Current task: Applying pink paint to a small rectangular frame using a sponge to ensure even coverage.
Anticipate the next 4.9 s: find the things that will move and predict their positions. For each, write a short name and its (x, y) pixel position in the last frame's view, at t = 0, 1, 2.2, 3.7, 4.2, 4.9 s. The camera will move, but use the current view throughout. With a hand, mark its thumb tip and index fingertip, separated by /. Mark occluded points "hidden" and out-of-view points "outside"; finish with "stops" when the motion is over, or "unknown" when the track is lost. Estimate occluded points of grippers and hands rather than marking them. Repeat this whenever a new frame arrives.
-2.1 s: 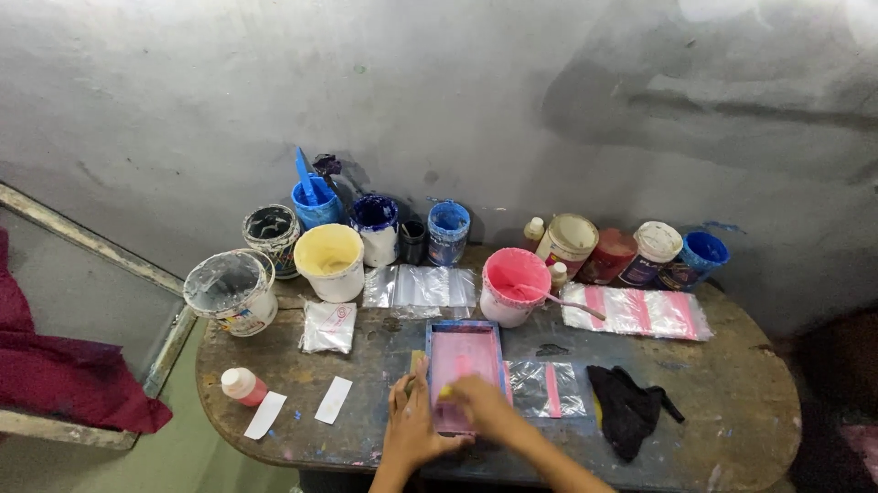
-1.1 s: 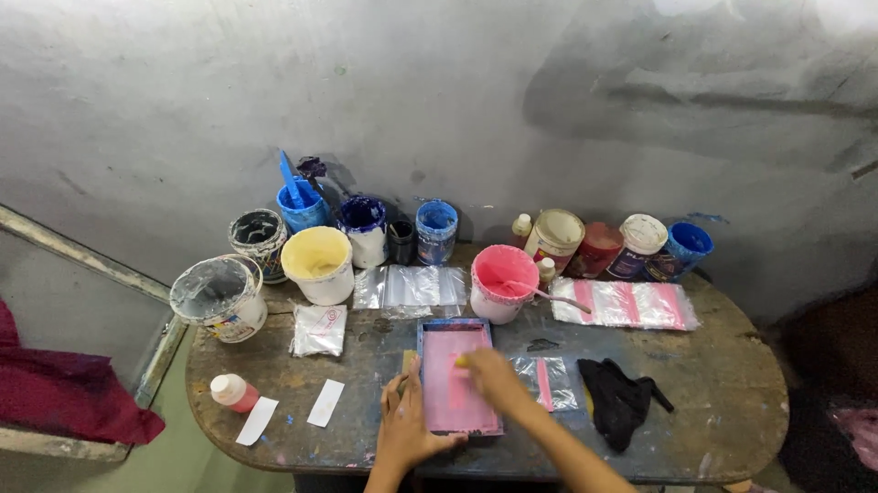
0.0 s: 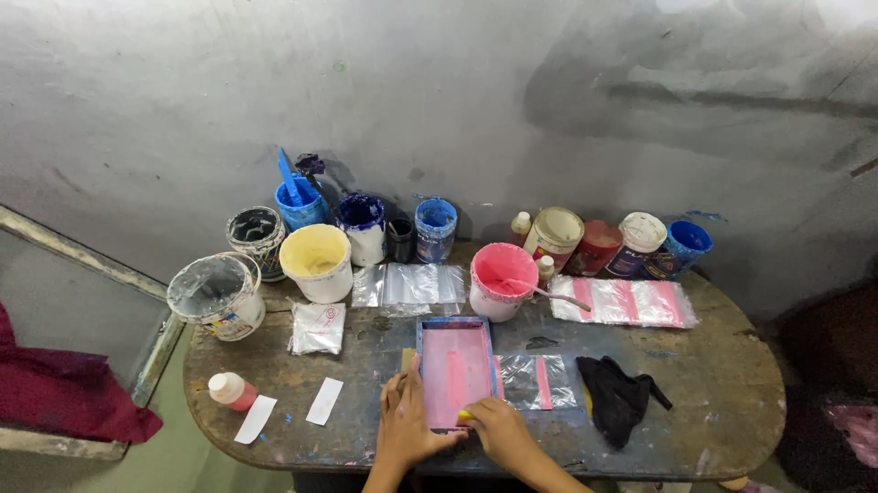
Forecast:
small yellow squeegee: (469, 415) (451, 415) (444, 348) (437, 400) (458, 337) (457, 422)
right hand: (467, 420)/(462, 420) (450, 428)/(449, 420) (443, 349)/(437, 351) (440, 412)/(433, 399) (457, 343)/(450, 339) (456, 428)/(455, 428)

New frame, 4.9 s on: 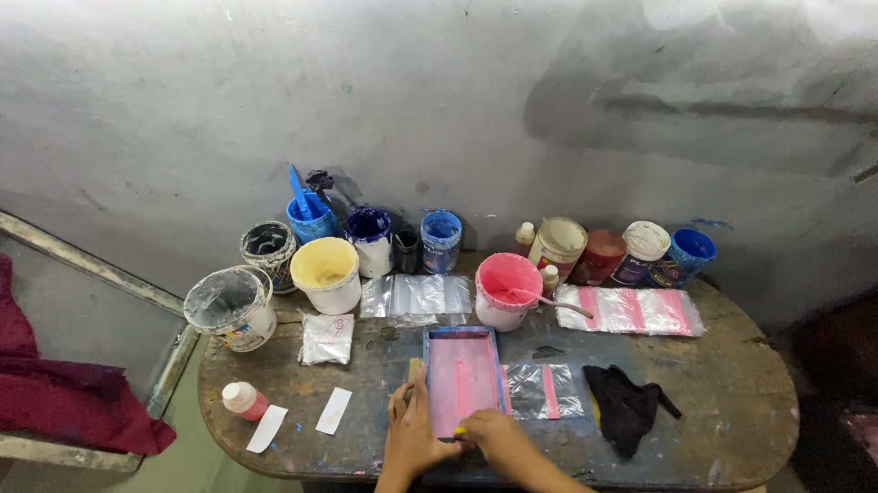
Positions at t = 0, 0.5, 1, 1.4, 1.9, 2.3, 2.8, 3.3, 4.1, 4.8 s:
small yellow squeegee: (464, 431) (474, 365) (477, 428) (450, 418) (452, 342) (442, 400) (441, 342) (438, 423) (442, 436) (442, 436)
left hand: (472, 446)/(418, 370) (473, 446)/(418, 370) (475, 445)/(418, 368) (466, 440)/(418, 368) (474, 448)/(415, 368) (470, 449)/(416, 371) (476, 448)/(408, 368) (462, 444)/(411, 371) (420, 391)/(407, 406) (433, 409)/(413, 419)
right hand: (462, 438)/(461, 437) (473, 370)/(470, 368) (478, 434)/(472, 431) (447, 426)/(452, 430) (450, 346)/(451, 350) (456, 415)/(443, 405) (446, 347)/(440, 347) (443, 434)/(439, 428) (537, 395)/(535, 381) (571, 400)/(576, 386)

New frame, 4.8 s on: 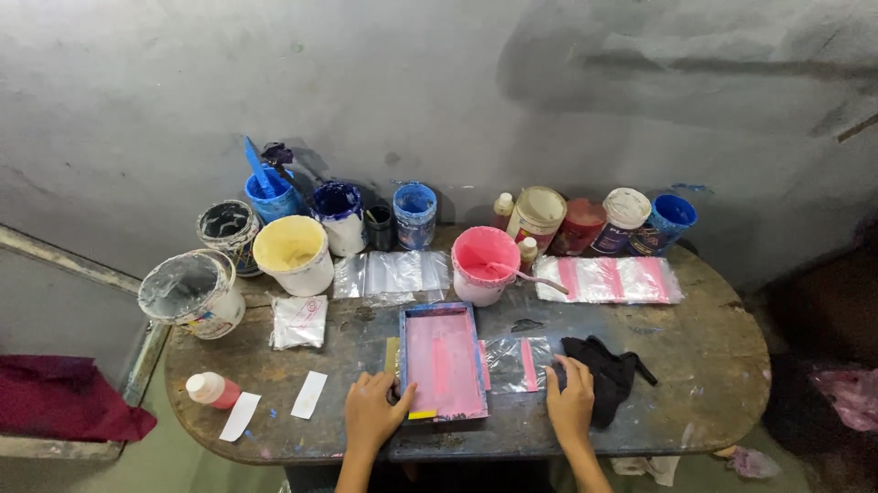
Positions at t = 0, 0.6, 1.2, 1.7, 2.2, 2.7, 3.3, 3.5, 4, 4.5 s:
blue screen frame with pink mesh: (442, 362) (440, 361) (439, 362) (381, 360) (342, 381) (324, 396) (321, 382) stops
small yellow squeegee: (423, 414) (415, 416) (411, 420) (360, 428) (319, 451) (290, 460) stops
clear plastic strip with pink stripes: (495, 366) (492, 365) (490, 366) (481, 368) stops
left hand: (413, 387)/(392, 398) (406, 385)/(393, 397) (404, 387)/(393, 396) (348, 395)/(336, 416) (305, 418)/(293, 426) (286, 425)/(270, 434) (411, 389)/(405, 375) (397, 396)/(394, 373) (403, 378)/(398, 384) (411, 381)/(398, 363)
right hand: (550, 371)/(555, 357) (550, 371)/(555, 358) (550, 371)/(554, 358) (557, 369)/(563, 357) (389, 425)/(389, 396) (363, 443)/(367, 417) (547, 357)/(546, 342) (556, 360)/(554, 350) (543, 365)/(544, 365) (547, 367)/(544, 359)

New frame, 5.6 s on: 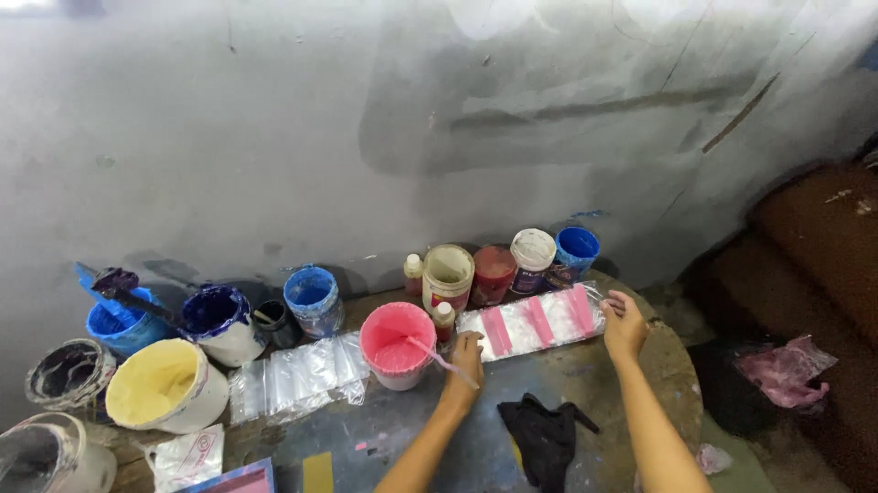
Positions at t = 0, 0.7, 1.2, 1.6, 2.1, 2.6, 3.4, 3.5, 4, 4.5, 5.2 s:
black cloth: (543, 435) (543, 435) (470, 433) (370, 443) (393, 430) (405, 423) (484, 412) (515, 401) (567, 393) (446, 428) (428, 452)
left hand: (477, 349)/(483, 337) (471, 381)/(473, 368) (346, 472)/(344, 451) (328, 485)/(323, 456) (327, 483)/(321, 456) (326, 481)/(322, 455) (337, 475)/(332, 453) (338, 474)/(333, 452) (340, 469)/(336, 452) (338, 476)/(335, 454) (330, 484)/(324, 458)
right hand: (605, 303)/(609, 294) (563, 369)/(566, 355) (455, 458)/(444, 429) (358, 467)/(346, 440) (382, 455)/(370, 433) (403, 444)/(389, 422) (475, 435)/(471, 402) (509, 427)/(506, 394) (535, 395)/(553, 371) (411, 465)/(421, 420) (422, 486)/(415, 445)

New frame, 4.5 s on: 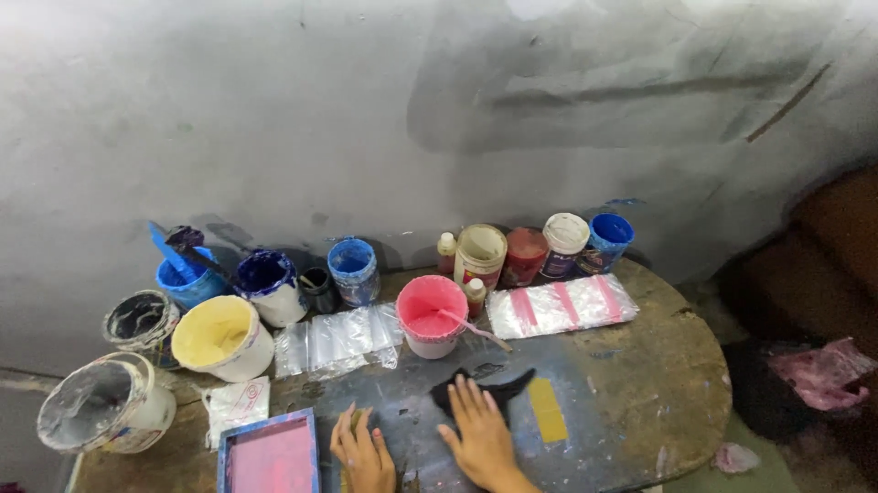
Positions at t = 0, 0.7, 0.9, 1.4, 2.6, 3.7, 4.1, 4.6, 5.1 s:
black cloth: (475, 394) (457, 414) (530, 390) (439, 471) (419, 451) (554, 372) (527, 366) (630, 369) (662, 361)
right hand: (440, 426)/(451, 386) (449, 445)/(444, 408) (505, 411)/(520, 377) outside/(421, 478) (402, 483)/(386, 455) (522, 374)/(531, 349) (517, 378)/(514, 355) (601, 359)/(617, 346) (645, 348)/(666, 338)

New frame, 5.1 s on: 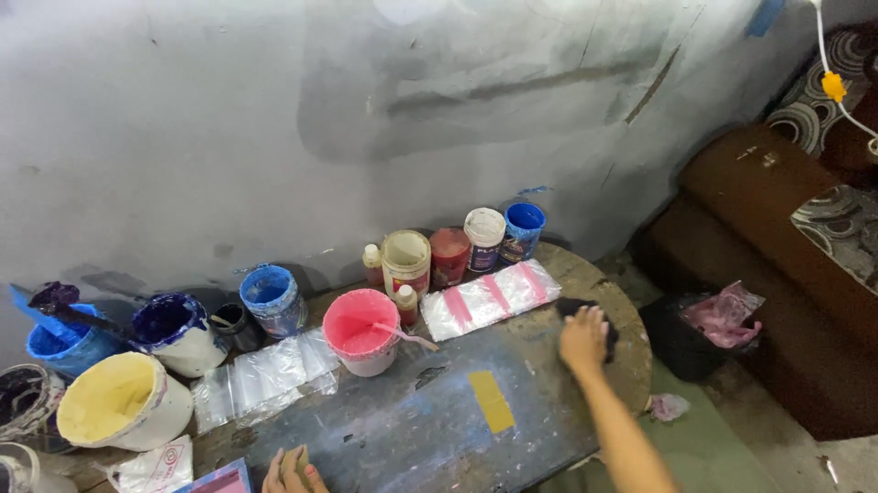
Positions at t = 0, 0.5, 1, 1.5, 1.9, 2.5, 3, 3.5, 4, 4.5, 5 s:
black cloth: (587, 327) (535, 367) (348, 414) (336, 431) (314, 429) (361, 451) (352, 431) (547, 345) (550, 343) (550, 358) (338, 409)
left hand: (305, 458)/(299, 449) (309, 463)/(301, 444) (297, 473)/(291, 453) (293, 480)/(287, 455) (293, 480)/(287, 456) (295, 477)/(292, 454) (315, 466)/(308, 450) (323, 453)/(313, 448) (325, 451)/(312, 448) (322, 459)/(312, 443) (300, 476)/(292, 453)
right hand: (571, 319)/(587, 306) (497, 381)/(513, 352) (317, 456)/(321, 415) (308, 477)/(301, 438) (292, 475)/(291, 432) outside/(325, 478) (333, 470)/(319, 441) (535, 353)/(535, 331) (531, 348)/(535, 328) (503, 366)/(535, 342) (308, 454)/(312, 410)

